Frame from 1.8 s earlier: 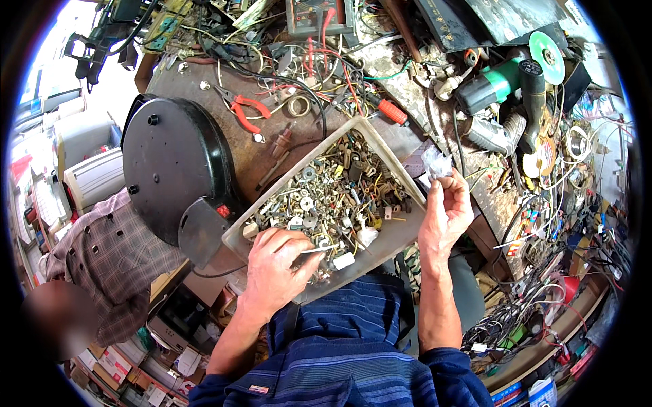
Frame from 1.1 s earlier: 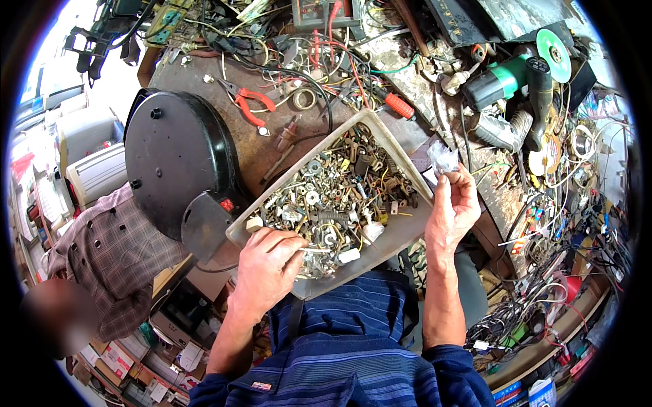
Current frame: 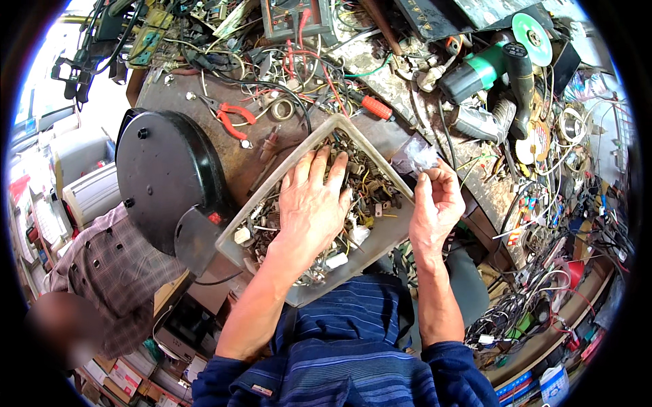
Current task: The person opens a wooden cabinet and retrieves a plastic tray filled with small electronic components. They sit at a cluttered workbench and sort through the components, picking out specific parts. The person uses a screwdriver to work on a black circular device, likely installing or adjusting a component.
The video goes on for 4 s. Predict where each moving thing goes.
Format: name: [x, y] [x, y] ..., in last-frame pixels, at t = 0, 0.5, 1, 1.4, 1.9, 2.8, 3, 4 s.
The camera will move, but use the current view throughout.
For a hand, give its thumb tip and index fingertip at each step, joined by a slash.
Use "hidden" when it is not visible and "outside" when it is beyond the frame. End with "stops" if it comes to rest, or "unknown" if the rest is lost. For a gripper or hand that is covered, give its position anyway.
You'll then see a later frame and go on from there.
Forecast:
left hand: [342, 191]/[339, 155] [350, 190]/[343, 156] [329, 224]/[331, 197] [311, 244]/[315, 217] [310, 255]/[314, 232] [314, 265]/[317, 242] [313, 268]/[317, 245] [323, 279]/[319, 241]
right hand: [422, 175]/[433, 160] [417, 177]/[422, 171] [416, 178]/[421, 172] [419, 177]/[429, 164] [422, 177]/[426, 170] [423, 176]/[429, 167] [423, 175]/[432, 161] [423, 175]/[432, 162]

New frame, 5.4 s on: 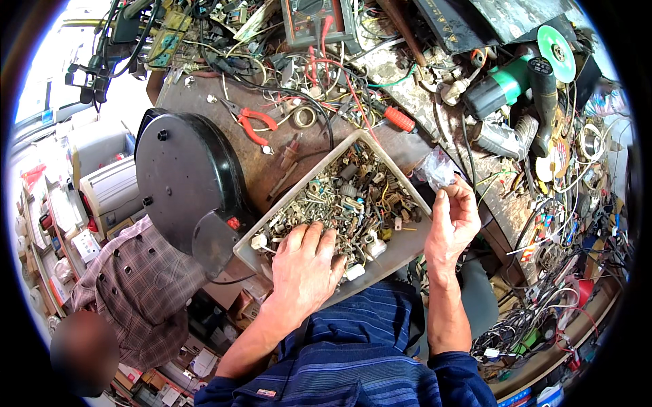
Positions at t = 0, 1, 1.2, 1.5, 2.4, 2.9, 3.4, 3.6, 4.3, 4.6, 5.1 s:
left hand: [341, 260]/[332, 232] [349, 279]/[335, 238] [345, 276]/[332, 238] [343, 281]/[332, 244] [346, 255]/[332, 216] [368, 203]/[355, 172] [360, 233]/[355, 205] [360, 244]/[356, 215] [361, 255]/[358, 225] [362, 260]/[359, 225] [350, 240]/[346, 214]

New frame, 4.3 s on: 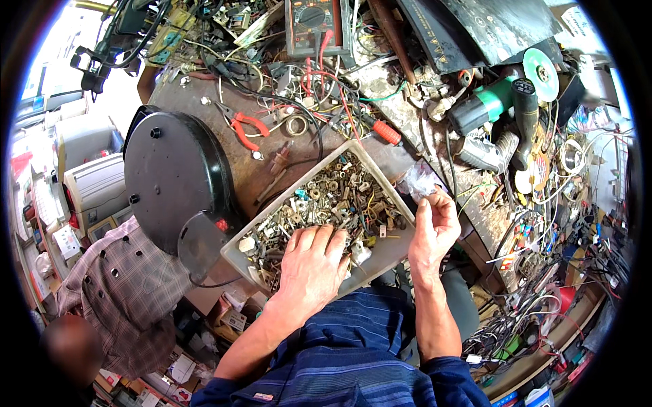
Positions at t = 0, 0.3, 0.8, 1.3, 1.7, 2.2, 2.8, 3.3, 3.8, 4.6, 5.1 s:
small metal screw: hidden hidden hidden hidden hidden hidden hidden [322, 200] [311, 223] [244, 218] [257, 152]
left hand: [346, 260]/[344, 231] [346, 265]/[344, 230] [336, 244]/[332, 220] [323, 204]/[321, 191] [313, 222]/[310, 216] [312, 215]/[311, 196] [317, 213]/[321, 201] [322, 202]/[325, 199] [306, 227]/[308, 213] [242, 219]/[244, 214] [258, 160]/[253, 154]

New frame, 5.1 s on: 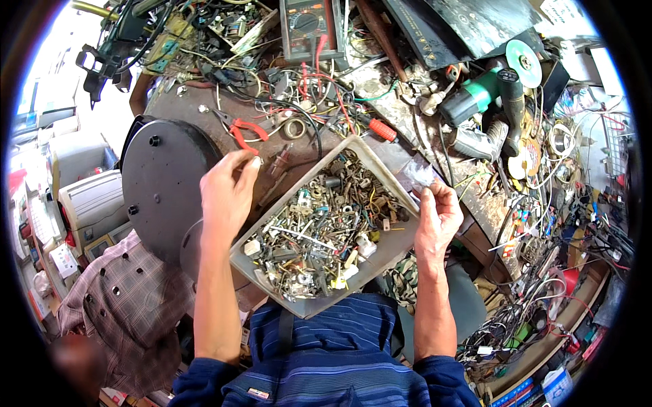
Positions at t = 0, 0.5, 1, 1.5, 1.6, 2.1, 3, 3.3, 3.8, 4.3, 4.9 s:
small clear plastic bag: [419, 174] [415, 178] [385, 143] [371, 116] stops
left hand: [258, 164]/[253, 159] [276, 203]/[270, 194] [274, 201]/[271, 195] [277, 203]/[272, 195] [275, 203]/[269, 194] [344, 223]/[342, 192] [330, 243]/[322, 222] [365, 212]/[367, 182] [368, 208]/[362, 178] [367, 209]/[359, 185] [331, 239]/[327, 222]
right hand: [426, 190]/[429, 184] [429, 186]/[427, 185] [408, 148]/[408, 149] [396, 129]/[393, 131] [412, 130]/[409, 132] [445, 193]/[448, 190] [390, 223]/[398, 216] [397, 223]/[407, 216] [374, 131]/[368, 120] [354, 112]/[356, 106] [409, 222]/[421, 204]

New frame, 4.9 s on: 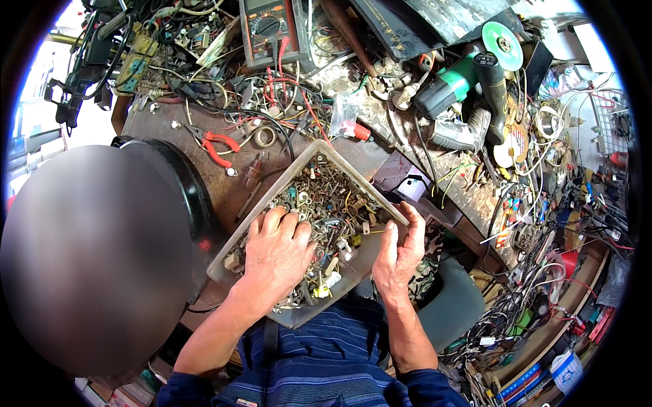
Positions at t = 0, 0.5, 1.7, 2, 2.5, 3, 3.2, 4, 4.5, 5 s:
left hand: [312, 246]/[306, 229] [329, 204]/[332, 180] [312, 221]/[320, 192] [305, 237]/[309, 211] [294, 268]/[298, 248] [295, 262]/[295, 247] [310, 220]/[308, 208] [320, 181]/[312, 177] [318, 183]/[307, 182] [311, 203]/[316, 202]
right hand: [391, 223]/[403, 203] [390, 223]/[400, 203] [386, 222]/[398, 204] [385, 222]/[398, 204] [385, 222]/[398, 204] [385, 220]/[397, 204] [385, 221]/[396, 204] [380, 221]/[392, 205] stops

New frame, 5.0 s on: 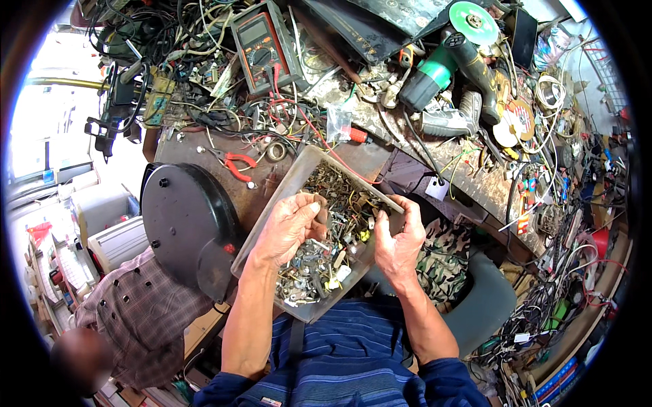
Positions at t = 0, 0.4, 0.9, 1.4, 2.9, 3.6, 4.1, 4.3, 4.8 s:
translucent plastic tray of small parts: [314, 232] [314, 232] [315, 233] [318, 232] [322, 230] [305, 244] stops
small metal screw: [319, 202] [304, 224] hidden hidden hidden hidden hidden hidden hidden
small metal screw: hidden hidden hidden hidden [318, 205] [326, 227] [325, 219] [321, 214] [232, 293]
left hand: [317, 204]/[323, 204] [301, 225]/[300, 215] [306, 210]/[311, 197] [263, 230]/[259, 218] [309, 209]/[315, 204] [315, 225]/[318, 222] [312, 226]/[317, 214] [327, 227]/[320, 212] [285, 306]/[278, 300]
right hand: [381, 215]/[392, 199] [380, 214]/[391, 198] [386, 216]/[392, 200] [389, 212]/[395, 197] [386, 208]/[394, 195] [334, 239]/[333, 224] [333, 230]/[328, 218] [328, 222]/[326, 211] [239, 290]/[225, 289]

